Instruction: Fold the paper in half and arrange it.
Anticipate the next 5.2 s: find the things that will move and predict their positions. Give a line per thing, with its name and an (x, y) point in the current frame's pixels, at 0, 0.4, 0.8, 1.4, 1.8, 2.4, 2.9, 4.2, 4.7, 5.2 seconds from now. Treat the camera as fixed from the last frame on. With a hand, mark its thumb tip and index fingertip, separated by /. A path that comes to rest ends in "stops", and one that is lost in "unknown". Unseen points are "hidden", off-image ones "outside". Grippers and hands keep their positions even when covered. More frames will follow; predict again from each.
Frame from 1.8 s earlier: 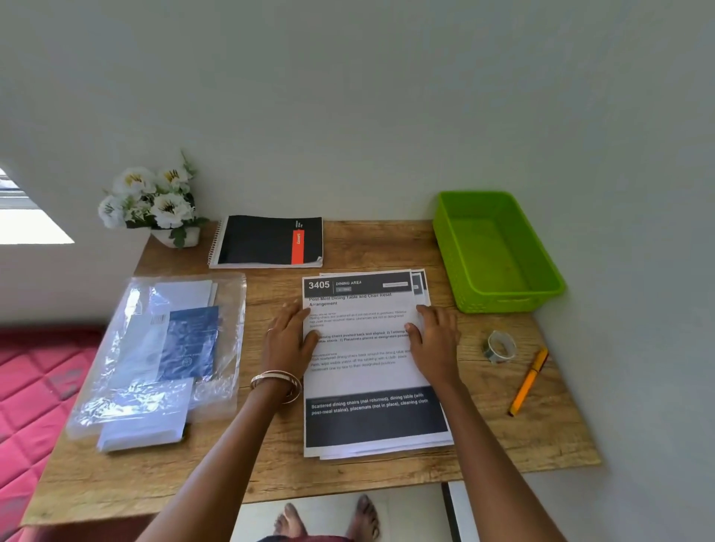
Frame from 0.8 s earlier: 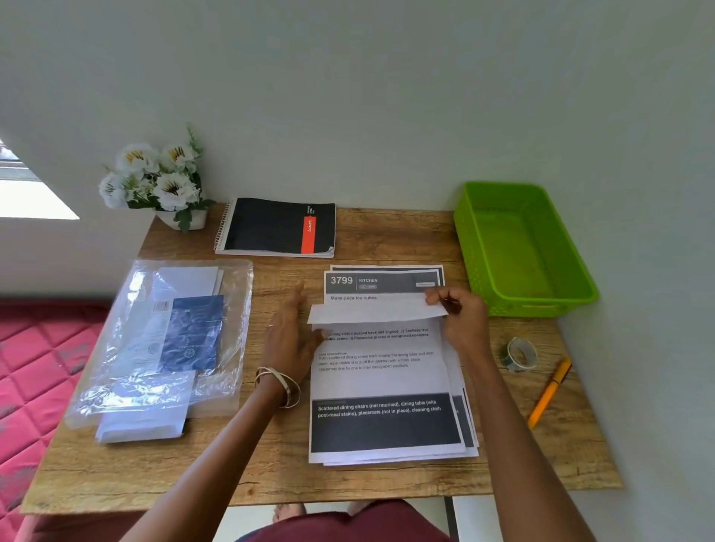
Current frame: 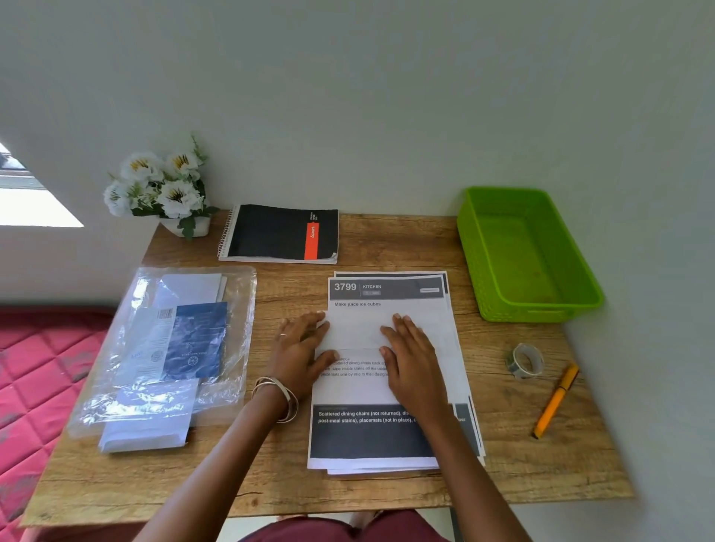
printed paper sheet numbered 3405: (378, 374) (377, 380) (379, 381) (380, 383) (379, 384) (380, 370) (377, 361) (386, 339) (383, 332) (385, 329)
left hand: (337, 352)/(325, 329) (338, 363)/(325, 317) (340, 359)/(325, 317) (339, 371)/(334, 352) (332, 487)/(337, 423) (316, 394)/(315, 403) (317, 408)/(328, 388) (319, 341)/(320, 338) (325, 341)/(329, 313) (338, 362)/(344, 326)
right hand: (385, 346)/(384, 330) (390, 347)/(394, 327) (347, 348)/(349, 313) (401, 404)/(398, 372) (405, 471)/(394, 420) (424, 393)/(430, 356) (378, 407)/(374, 390) (440, 343)/(451, 330) (432, 335)/(439, 315) (360, 347)/(363, 318)

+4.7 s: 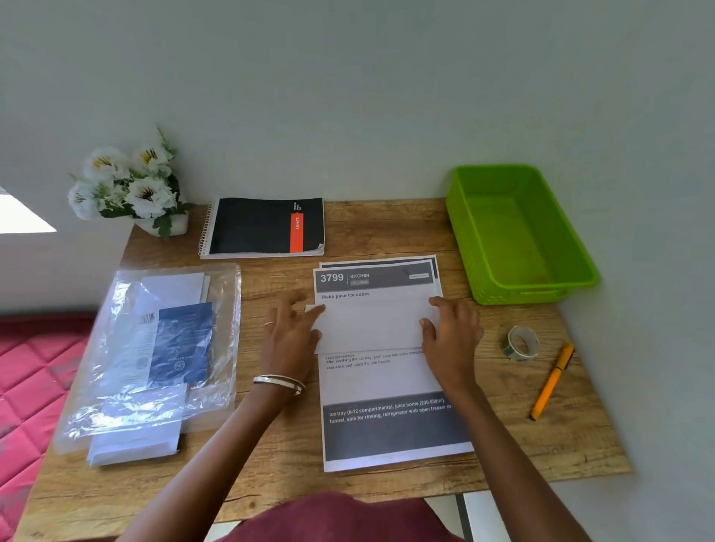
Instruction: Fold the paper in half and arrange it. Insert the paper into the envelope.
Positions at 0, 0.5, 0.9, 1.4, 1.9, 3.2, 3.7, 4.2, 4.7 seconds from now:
printed paper sheet numbered 3405: (374, 324) (377, 321) (378, 321) (379, 310) (370, 319) (370, 341) (374, 343) (365, 344) (365, 344)
left hand: (315, 336)/(319, 307) (330, 356)/(335, 319) (331, 358)/(333, 318) (333, 344)/(332, 319) (313, 319)/(305, 302) (322, 371)/(334, 338) (312, 368)/(325, 336) (132, 429)/(146, 410) (104, 467)/(124, 433)
right hand: (425, 323)/(431, 302) (352, 340)/(353, 310) (407, 340)/(416, 297) (431, 308)/(427, 309) (429, 316)/(446, 289) (379, 355)/(365, 326) (417, 354)/(422, 332) (232, 425)/(229, 414) (161, 464)/(161, 439)

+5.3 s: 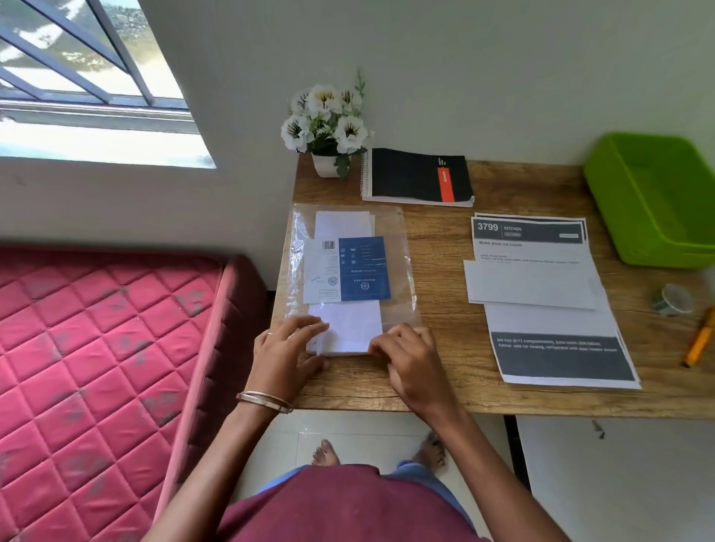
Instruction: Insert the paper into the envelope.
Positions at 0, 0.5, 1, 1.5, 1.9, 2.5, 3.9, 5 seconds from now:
printed paper sheet numbered 3405: (528, 284) (528, 284) (528, 284) (528, 284) (528, 284) (528, 284) hidden (510, 288)
long white envelope: (344, 285) (356, 297) (398, 325) (427, 271) (514, 249) (514, 272) (469, 279) (413, 280)
left hand: (328, 362)/(328, 323) (324, 359)/(323, 324) (326, 345)/(327, 328) (369, 278)/(368, 262) (508, 300)/(507, 267) (544, 242)/(548, 241) (527, 311)/(520, 222) (458, 304)/(453, 236)
right hand: (395, 358)/(373, 348) (387, 355)/(371, 339) (444, 326)/(427, 327) (536, 219)/(524, 192) (600, 239)/(627, 206) (670, 261)/(689, 251) (552, 267)/(548, 254) (567, 283)/(581, 281)

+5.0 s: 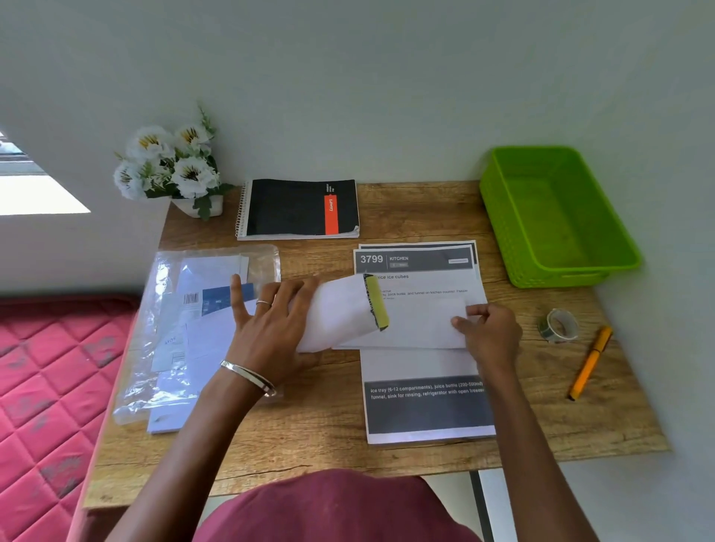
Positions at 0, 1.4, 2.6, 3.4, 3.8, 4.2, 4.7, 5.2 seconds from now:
printed paper sheet numbered 3405: (404, 321) (473, 283) (431, 312) hidden hidden hidden hidden hidden
long white envelope: (288, 327) (279, 327) (297, 337) (305, 349) (308, 353) (309, 353) (309, 354) (308, 292)
left hand: (319, 359)/(310, 283) (315, 362)/(303, 277) (338, 379)/(325, 281) (359, 379)/(337, 287) (363, 383)/(340, 289) (366, 385)/(343, 289) (369, 384)/(353, 292) (336, 280)/(303, 220)
right hand: (449, 317)/(463, 313) (512, 302)/(521, 284) (472, 298)/(485, 273) (389, 320)/(379, 322) (397, 312)/(390, 304) (407, 325)/(403, 317) (399, 329)/(404, 318) (398, 325)/(385, 329)

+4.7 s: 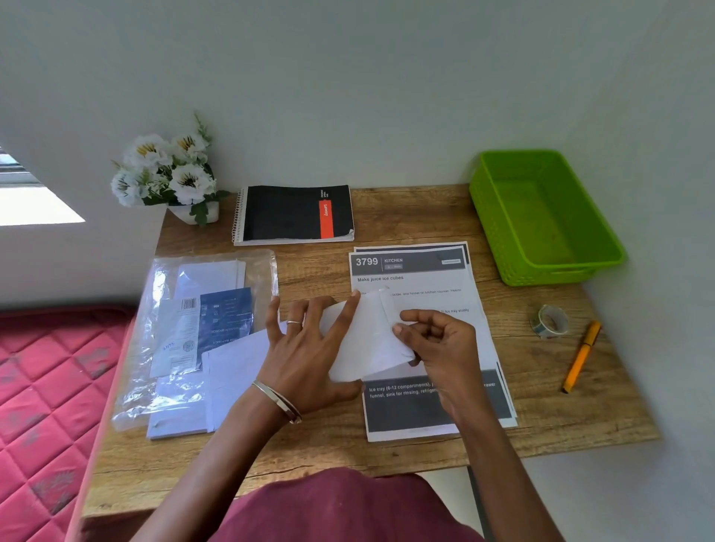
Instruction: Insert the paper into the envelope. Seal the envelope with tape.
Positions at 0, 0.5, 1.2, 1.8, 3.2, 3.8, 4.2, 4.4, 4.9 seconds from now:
long white envelope: (308, 353) (307, 290) (366, 308) (393, 331) stops
small roll of tape: (550, 322) (550, 322) (550, 322) (550, 322) (563, 323) (507, 321) (453, 330) (437, 331) (425, 328)
left hand: (368, 381)/(350, 292) (335, 276)/(301, 222) (273, 288)/(272, 284) (314, 347)/(300, 313) (432, 354)/(440, 337) (465, 322)/(463, 307) (428, 324)/(424, 307) (413, 326)/(412, 308) (413, 331)/(413, 311)
right hand: (396, 327)/(401, 315) (395, 322)/(383, 327) (446, 317)/(451, 288) (460, 324)/(467, 296) (556, 344)/(549, 329) (482, 331)/(477, 324) (436, 354)/(434, 325) (426, 351)/(421, 329) (418, 342)/(416, 331)

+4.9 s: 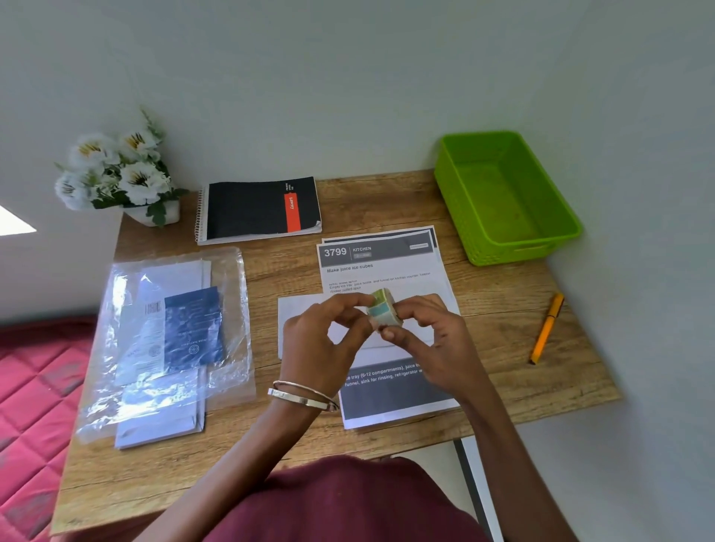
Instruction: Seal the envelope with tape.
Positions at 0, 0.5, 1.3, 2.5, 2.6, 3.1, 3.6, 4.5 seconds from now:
small roll of tape: (383, 310) (375, 316) (443, 310) (498, 314) stops
short yellowish piece of tape: hidden hidden (339, 306) (379, 310) (388, 309) (406, 300) (426, 291) (422, 290)
left hand: (376, 316)/(375, 295) (359, 311)/(356, 307) (327, 303)/(336, 309) (362, 305)/(369, 305) (366, 308)/(363, 299) (395, 297)/(401, 300) (408, 288)/(407, 282) (416, 290)/(411, 282)
right hand: (382, 326)/(382, 316) (371, 334)/(368, 321) (436, 322)/(442, 315) (384, 314)/(388, 294) (395, 310)/(401, 293) (412, 298)/(416, 287) (430, 285)/(432, 281) (430, 285)/(427, 282)

